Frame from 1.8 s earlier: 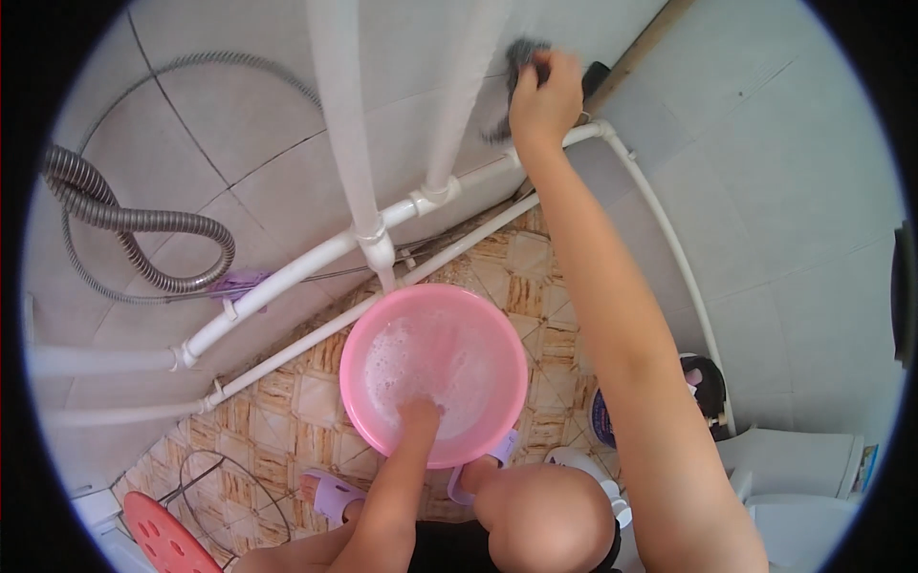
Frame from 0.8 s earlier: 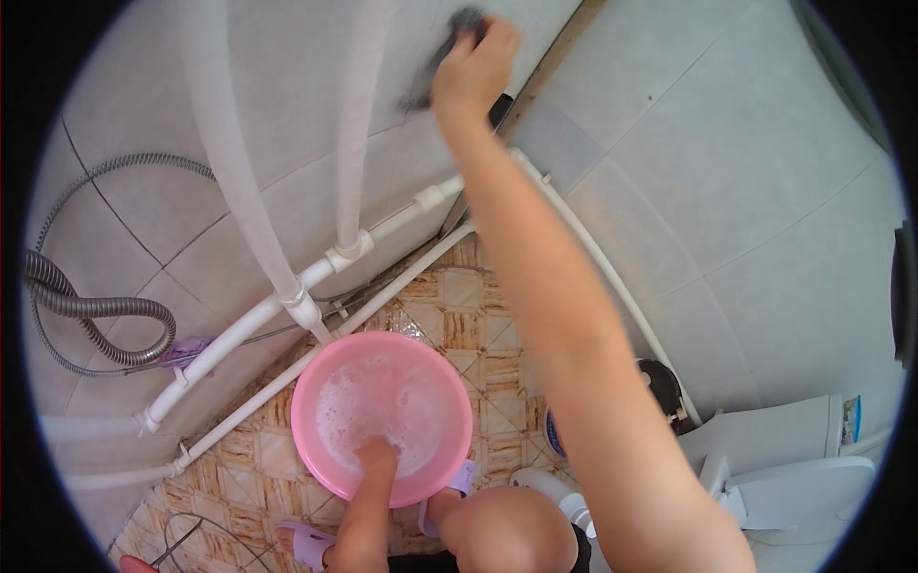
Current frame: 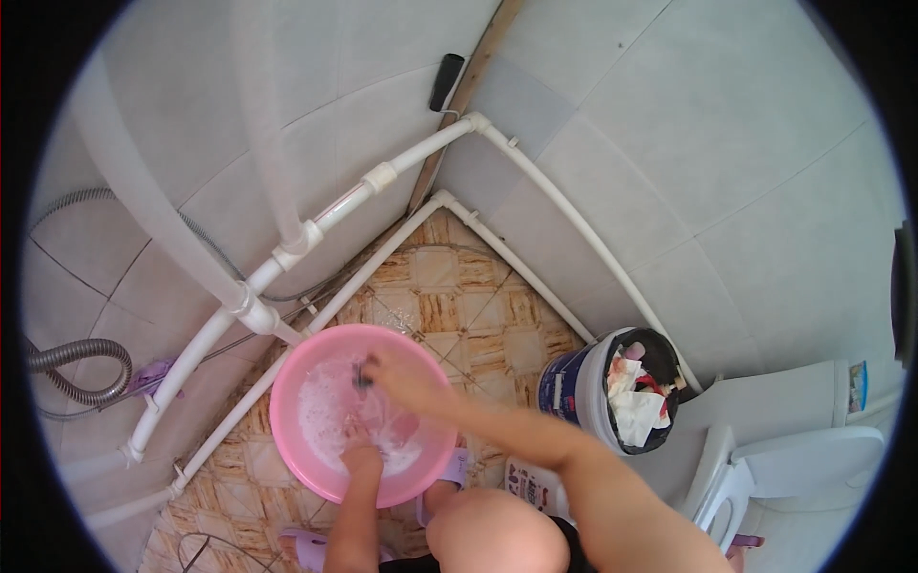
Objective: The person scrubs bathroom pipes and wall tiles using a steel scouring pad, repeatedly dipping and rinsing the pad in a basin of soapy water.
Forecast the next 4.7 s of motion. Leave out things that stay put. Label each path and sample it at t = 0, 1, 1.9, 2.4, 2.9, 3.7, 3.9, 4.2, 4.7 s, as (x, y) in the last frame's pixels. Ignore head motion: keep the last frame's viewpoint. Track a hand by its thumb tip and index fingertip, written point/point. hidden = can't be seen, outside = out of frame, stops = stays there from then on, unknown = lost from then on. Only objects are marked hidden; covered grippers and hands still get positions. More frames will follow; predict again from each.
steel scouring pad: (361, 377) (661, 76) (747, 73) (727, 89) (716, 87) (678, 205) (653, 229) (628, 170) (558, 181)
left hand: (369, 442)/(357, 424) (370, 454)/(351, 426) (363, 447)/(347, 425) (351, 453)/(338, 437) (351, 441)/(340, 428) (354, 447)/(345, 432) stops
right hand: (382, 383)/(371, 371) (667, 99)/(663, 91) (748, 96)/(745, 72) (724, 115)/(722, 95) (722, 115)/(717, 93) (695, 226)/(690, 199) (667, 231)/(657, 211) (646, 190)/(636, 166) (570, 188)/(563, 181)

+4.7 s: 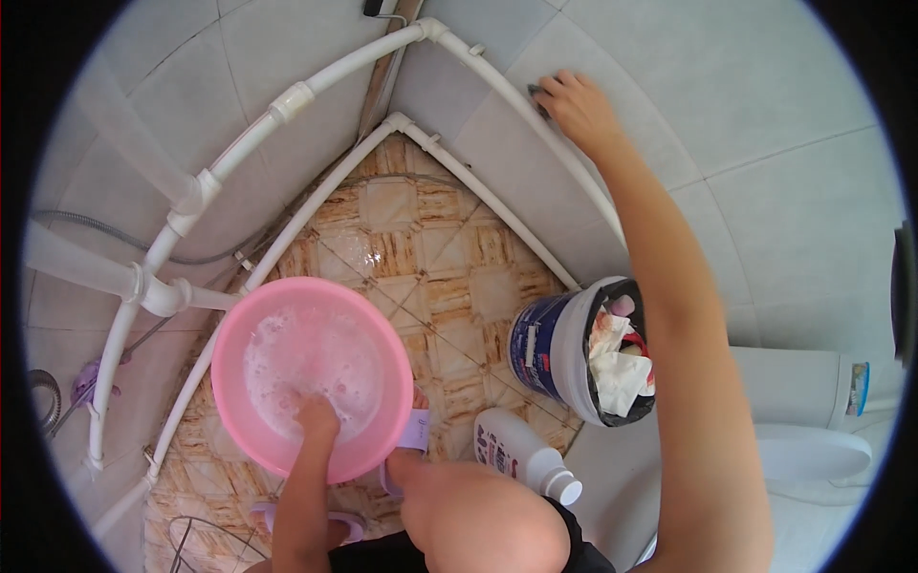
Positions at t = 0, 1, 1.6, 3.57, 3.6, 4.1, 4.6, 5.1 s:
steel scouring pad: (539, 99) (514, 88) (484, 75) (452, 35) (444, 37) (445, 34) (460, 31) (482, 45)
left hand: (320, 398)/(310, 392) (331, 411)/(323, 403) (330, 410)/(317, 396) (335, 400)/(324, 376) (335, 400)/(323, 377) (341, 395)/(330, 381) stops
right hand: (554, 107)/(545, 100) (524, 95)/(517, 74) (500, 82)/(497, 64) (447, 22)/(447, 17) (442, 26)/(442, 20) (458, 26)/(455, 18) (457, 18)/(448, 13) (482, 41)/(485, 35)

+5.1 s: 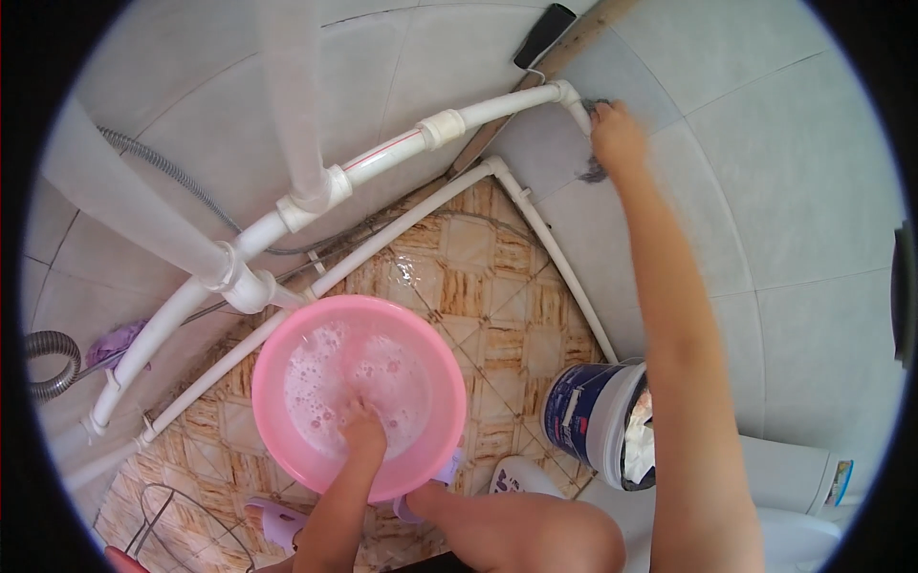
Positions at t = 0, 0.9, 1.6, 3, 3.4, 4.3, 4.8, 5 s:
steel scouring pad: (592, 117) (353, 356) (589, 113) (492, 182) (598, 115) (462, 398) (524, 378) (516, 379)
pink plastic basin: (359, 398) (359, 398) (359, 398) (359, 398) (359, 398) (355, 398) (410, 370) (400, 372)
left hand: (370, 410)/(360, 397) (364, 414)/(355, 403) (369, 420)/(364, 401) (374, 421)/(366, 396) (381, 420)/(377, 396) (265, 421)/(251, 404) (305, 372)/(301, 348) (290, 387)/(285, 361)
right hand: (595, 114)/(597, 107) (362, 369)/(351, 351) (594, 131)/(592, 114) (491, 206)/(494, 182) (609, 132)/(609, 123) (447, 409)/(452, 396) (511, 372)/(502, 364) (500, 378)/(495, 365)

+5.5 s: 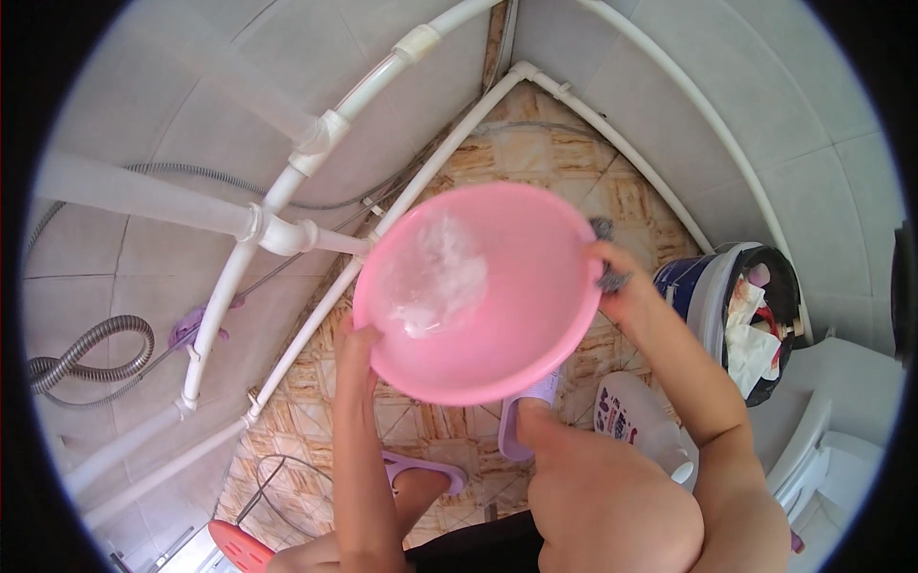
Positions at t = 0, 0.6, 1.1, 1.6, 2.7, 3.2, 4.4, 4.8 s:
steel scouring pad: (605, 258) (598, 317) (651, 135) (603, 266) (469, 56) (477, 75) (432, 135) (471, 59)
pink plastic basin: (478, 294) (462, 315) (479, 208) (479, 276) stops
left hand: (378, 332)/(377, 306) (362, 327)/(364, 304) (371, 282)/(376, 256) (394, 328)/(377, 304) (484, 347)/(463, 288) (485, 349)/(470, 288) stops
right hand: (590, 248)/(578, 241) (584, 298)/(578, 293) (625, 107)/(616, 105) (591, 259)/(591, 247) (459, 71)/(472, 65) (462, 70)/(469, 65) (424, 132)/(433, 108) (458, 56)/(472, 47)

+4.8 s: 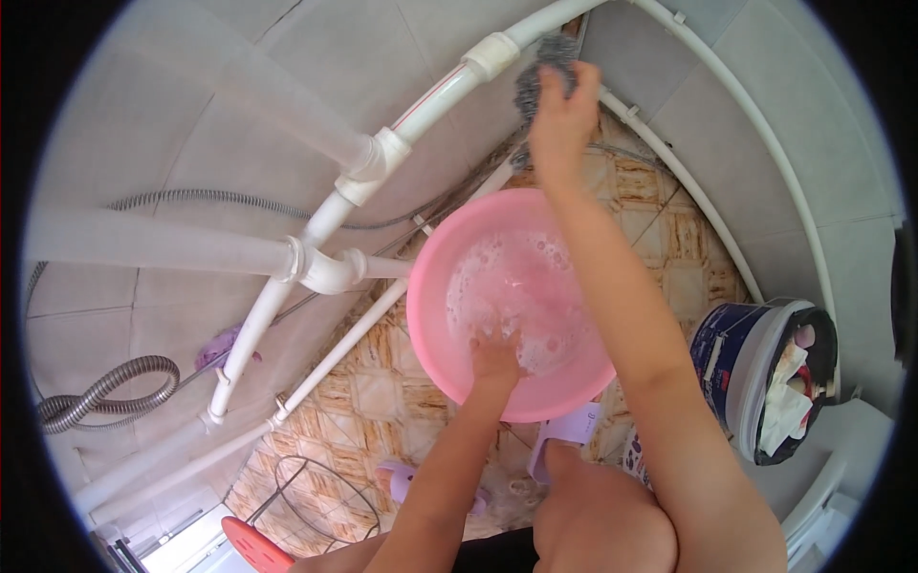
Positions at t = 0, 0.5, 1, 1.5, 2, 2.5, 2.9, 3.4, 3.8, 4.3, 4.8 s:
steel scouring pad: (544, 77) (476, 44) (576, 21) (473, 300) (500, 230) (424, 357) (402, 384) (428, 434) (300, 341) (263, 369) (266, 341)
pink plastic basin: (521, 305) (524, 306) (529, 301) (528, 304) (518, 308) (509, 337) (424, 397) (437, 409) stops
left hand: (529, 376)/(517, 319) (528, 373)/(522, 311) (529, 373)/(525, 313) (513, 380)/(513, 338) (441, 360)/(419, 333) (440, 406)/(445, 384) (368, 461)/(374, 443) (387, 482)/(390, 464) (385, 473)/(384, 459) stops
right hand: (530, 73)/(545, 64) (485, 60)/(503, 40) (553, 41)/(577, 32) (503, 314)/(491, 299) (523, 243)/(519, 220) (452, 367)/(433, 354) (426, 379)/(404, 378) (438, 423)/(425, 428) (326, 353)/(320, 353) (296, 357)/(285, 363) (293, 331)/(277, 343)

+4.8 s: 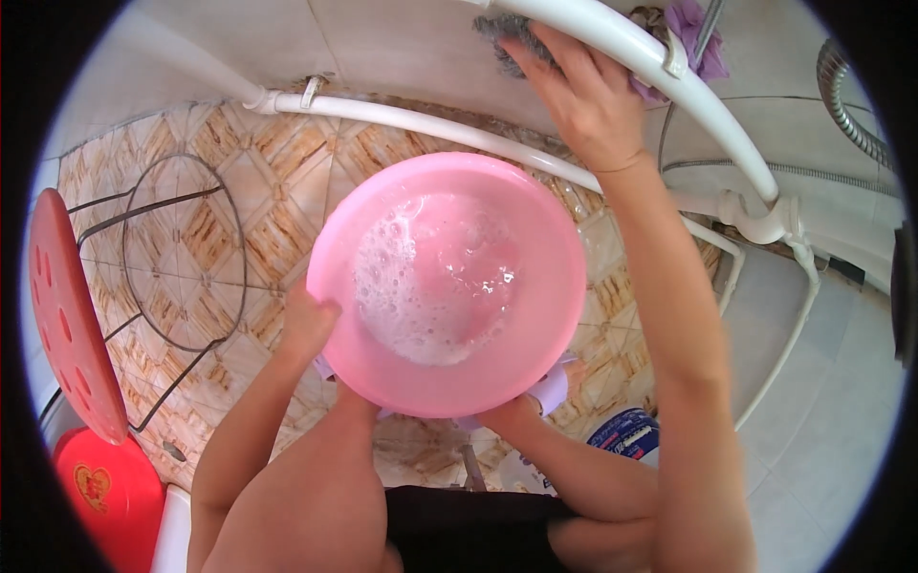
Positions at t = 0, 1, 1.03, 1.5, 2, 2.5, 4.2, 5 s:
steel scouring pad: (509, 39) (499, 64) (530, 74) (547, 112) (583, 141) (578, 148) (756, 98) (730, 107)
pink plastic basin: (446, 284) (442, 286) (443, 287) (445, 285) (466, 291) stops
left hand: (331, 301)/(339, 274) (332, 302)/(341, 271) (331, 303)/(339, 272) (331, 303)/(335, 271) (462, 162)/(486, 102) (529, 147)/(525, 120) (388, 200)/(383, 161) (392, 201)/(399, 165)
right hand: (556, 88)/(525, 62) (530, 83)/(537, 60) (545, 88)/(552, 67) (567, 104)/(576, 98) (596, 122)/(596, 122) (628, 123)/(627, 105) (757, 141)/(767, 118) (742, 146)/(746, 141)

